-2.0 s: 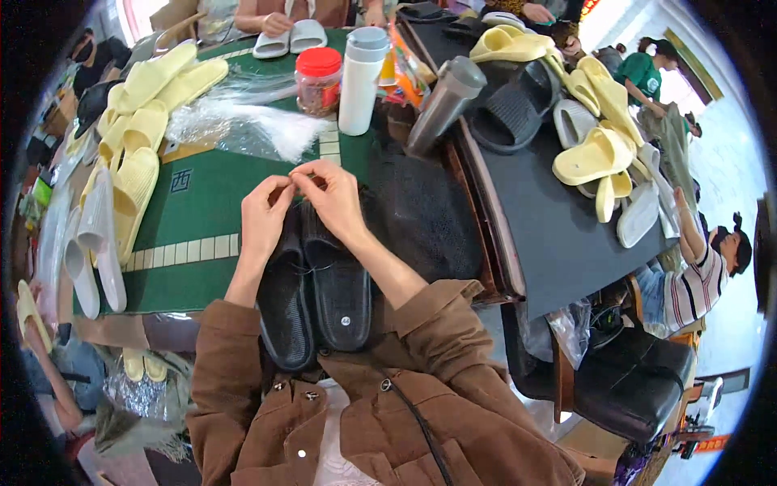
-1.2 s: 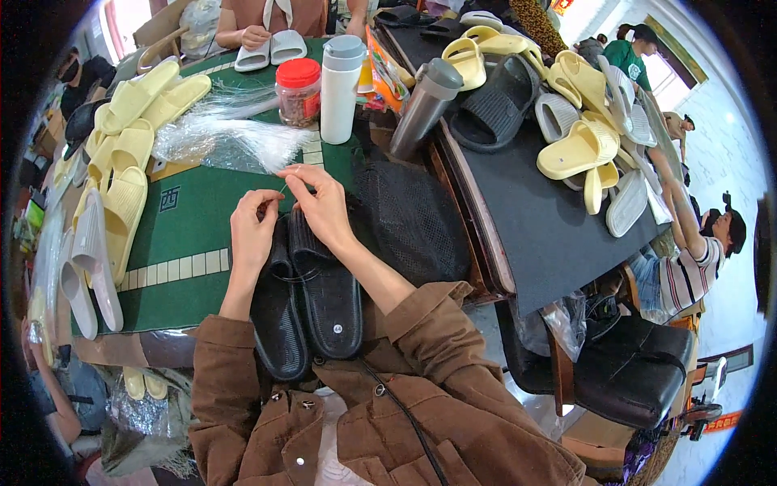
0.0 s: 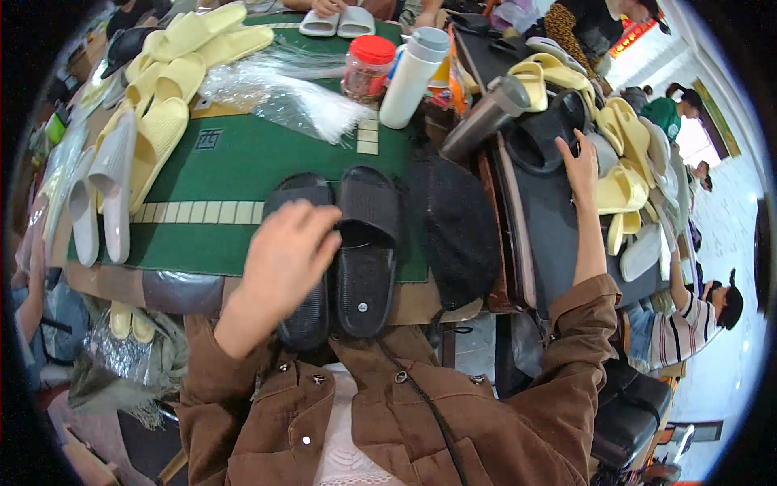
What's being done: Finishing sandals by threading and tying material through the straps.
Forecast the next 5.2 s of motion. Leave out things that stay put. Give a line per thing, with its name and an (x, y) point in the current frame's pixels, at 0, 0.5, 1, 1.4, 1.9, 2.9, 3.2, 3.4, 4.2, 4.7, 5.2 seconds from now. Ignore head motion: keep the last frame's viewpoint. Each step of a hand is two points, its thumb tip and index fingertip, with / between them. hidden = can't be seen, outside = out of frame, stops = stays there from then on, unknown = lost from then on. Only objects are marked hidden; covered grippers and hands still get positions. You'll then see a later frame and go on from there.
pair of black sandals: (340, 253) (326, 247) (115, 136) (100, 168) (95, 175) stops
black sandal: (541, 139) (540, 166) (557, 216) (501, 238) (296, 264) (256, 245) (249, 246) (213, 255) (302, 257) (300, 242) (300, 242)
black sandal with size sticker: (571, 112) (568, 124) (596, 161) (589, 154) (357, 204) (402, 186) (360, 223) (375, 231) (362, 251) (367, 234) (367, 234)
thin clear plastic tie: hidden hidden hidden hidden hidden (432, 194) (366, 215) (377, 212) (371, 240) (367, 264) (335, 265)
left hand: (333, 239)/(339, 213) (342, 252)/(338, 229) (96, 134)/(102, 115) (95, 162)/(88, 143) (311, 277)/(303, 225) (216, 271)/(234, 248) (213, 247)/(197, 201) (174, 244)/(182, 196) (293, 228)/(312, 194) (366, 292)/(366, 274) (282, 240)/(282, 234)
right hand: (559, 139)/(576, 130) (558, 163)/(565, 159) (573, 214)/(583, 206) (532, 252)/(559, 236) (312, 257)/(323, 244) (444, 163)/(434, 118) (378, 197)/(355, 166) (388, 203)/(373, 172) (374, 231)/(365, 195) (369, 269)/(386, 189) (356, 277)/(345, 239)

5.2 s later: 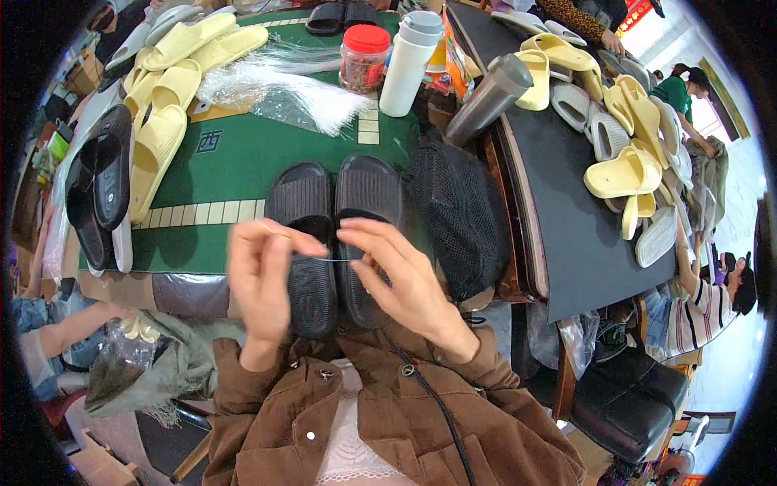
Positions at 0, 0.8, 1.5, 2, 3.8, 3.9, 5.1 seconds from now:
black sandal: (303, 237) (303, 237) (303, 250) (304, 250) (308, 261) stops
black sandal with size sticker: (369, 225) (369, 225) (367, 241) (365, 241) (369, 247) stops
thin clear plastic tie: (338, 259) (320, 286) (350, 246) (341, 232) (324, 168) (322, 165) (332, 153)
left hand: (282, 236)/(282, 231) (293, 272)/(303, 265) (356, 242)/(328, 223) (350, 225)/(327, 231) (315, 193)/(312, 178) (313, 180)/(310, 163) (329, 156)/(328, 158)
right hand: (361, 270)/(347, 233) (367, 305)/(355, 297) (359, 238)/(350, 217) (357, 240)/(349, 221) (333, 153)/(334, 150) (332, 153)/(333, 150) (339, 151)/(334, 149)

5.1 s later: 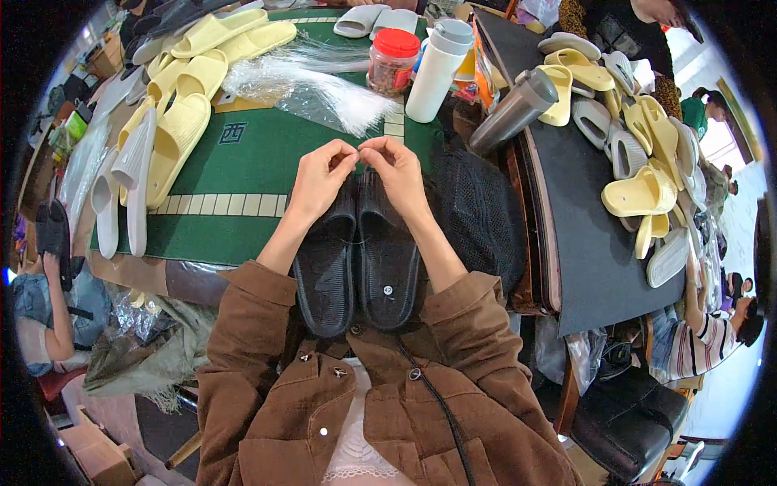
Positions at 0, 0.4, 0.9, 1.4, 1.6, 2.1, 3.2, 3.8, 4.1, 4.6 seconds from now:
yellow sandal with size sticker: (640, 192) (640, 192) (640, 192) (640, 192) (640, 192) (639, 194) (626, 215) (618, 238) (615, 232) (618, 221)
yellow sandal: (649, 233) (649, 233) (649, 233) (649, 233) (649, 233) (649, 233) (558, 193) (572, 191) stops
left hand: (355, 156)/(354, 157) (353, 155)/(351, 158) (353, 156)/(353, 157) (344, 156)/(344, 156) (345, 156)/(346, 154) (342, 155)/(344, 139) (345, 160)/(350, 145) (346, 158)/(351, 145) (338, 149)/(345, 134) (346, 286)/(355, 244)
right hand: (365, 152)/(360, 150) (365, 151)/(363, 151) (364, 153)/(367, 153) (356, 153)/(359, 153) (365, 150)/(367, 148) (626, 216)/(629, 204) (652, 235)/(649, 206) (624, 250)/(628, 226) (622, 247)/(630, 228) (619, 230)/(615, 220)

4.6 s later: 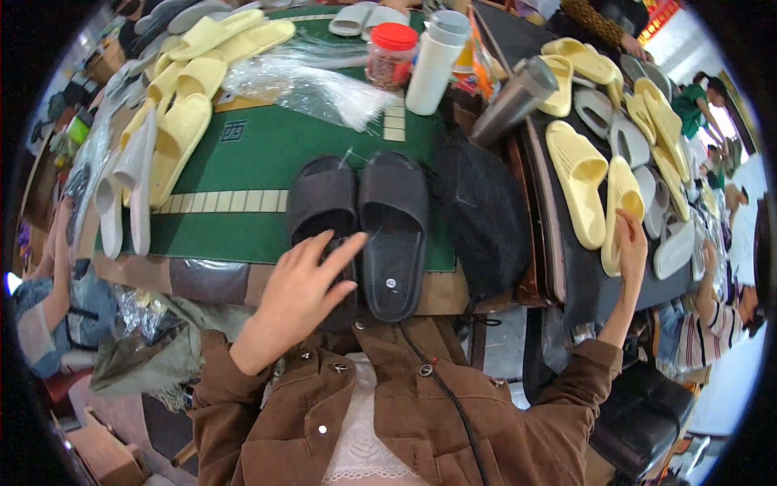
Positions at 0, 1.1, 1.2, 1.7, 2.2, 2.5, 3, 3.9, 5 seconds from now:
black sandal: (322, 231) (135, 173) (130, 162) (130, 155) (139, 156) stops
black sandal with size sticker: (392, 236) (186, 168) (179, 157) (181, 151) stops
yellow sandal with size sticker: (623, 213) (616, 222) (619, 227) (615, 227) (606, 204) (588, 190) (405, 178) (384, 226) (384, 226)
yellow sandal: (577, 180) (572, 213) (572, 215) (570, 215) (563, 216) (533, 231) (321, 187) (327, 239) (327, 239)
left hand: (348, 280)/(356, 238) (171, 169)/(164, 148) (162, 161)/(157, 140) (167, 172)/(170, 147) (196, 207)/(194, 174) (209, 216)/(211, 181) (243, 219)/(242, 181) (320, 185)/(313, 167) (357, 131)/(376, 104)
right hand: (623, 221)/(620, 212) (590, 215)/(589, 200) (588, 216)/(588, 200) (591, 217)/(591, 203) (580, 206)/(581, 201) (569, 230)/(563, 211) (354, 196)/(358, 179) (392, 138)/(387, 135) (378, 142)/(378, 142)

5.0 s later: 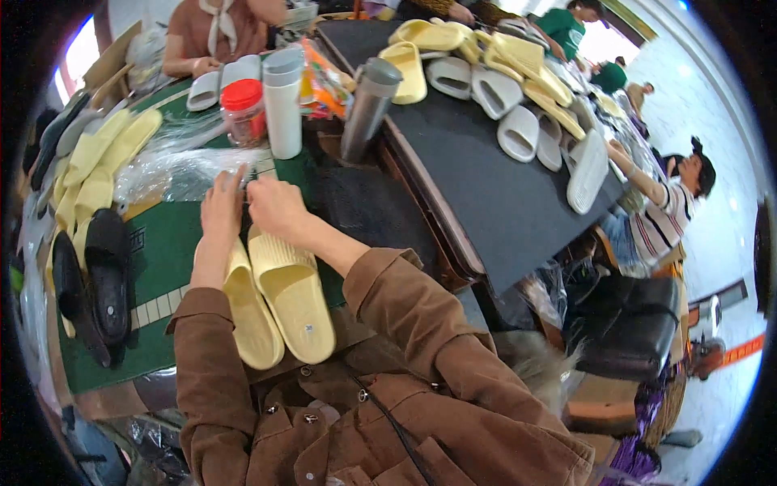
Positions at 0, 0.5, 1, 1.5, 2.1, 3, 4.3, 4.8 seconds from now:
thin clear plastic tie: (248, 194) (267, 217) (374, 280) (373, 321) (425, 335) hidden (302, 367) (302, 367)
green woven sack: hidden (474, 358) (474, 358) (474, 358) (467, 396) hidden hidden hidden
left hand: (238, 197)/(245, 165) (217, 183)/(215, 159) (324, 203)/(336, 167) (457, 251)/(475, 239) (485, 240)/(504, 230) (508, 242)/(510, 239) (202, 308)/(171, 254) (234, 462)/(243, 463)
right hand: (255, 201)/(256, 201) (361, 240)/(357, 238) (507, 291)/(500, 287) (489, 341)/(472, 343) (414, 353)/(414, 345) (329, 230)/(324, 219) (377, 309)/(360, 303) (381, 310)/(358, 312)

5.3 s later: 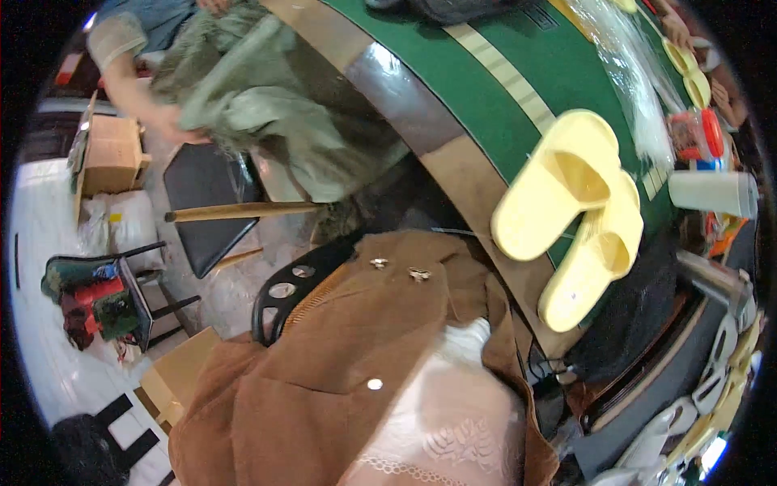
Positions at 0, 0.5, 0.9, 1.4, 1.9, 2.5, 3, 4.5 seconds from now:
yellow sandal: (556, 185) (556, 185) (556, 185) (558, 181) (555, 183) (556, 182) (567, 191) (606, 206)
green woven sack: hidden hidden hidden (229, 272) (125, 165) (171, 196) (171, 196) hidden
left hand: (300, 261)/(297, 258) (346, 256)/(339, 252) (305, 265)/(295, 264) (143, 237)/(139, 239) (100, 114)/(78, 108) (251, 117)/(257, 112) (316, 250)/(315, 254) (297, 248)/(293, 246)
right hand: (552, 344)/(549, 317) (582, 414)/(591, 385) (599, 322)/(608, 278) (572, 231)/(569, 219) (568, 232)/(566, 221) (575, 233)/(571, 221) (591, 225)/(585, 219) (622, 256)/(628, 255)

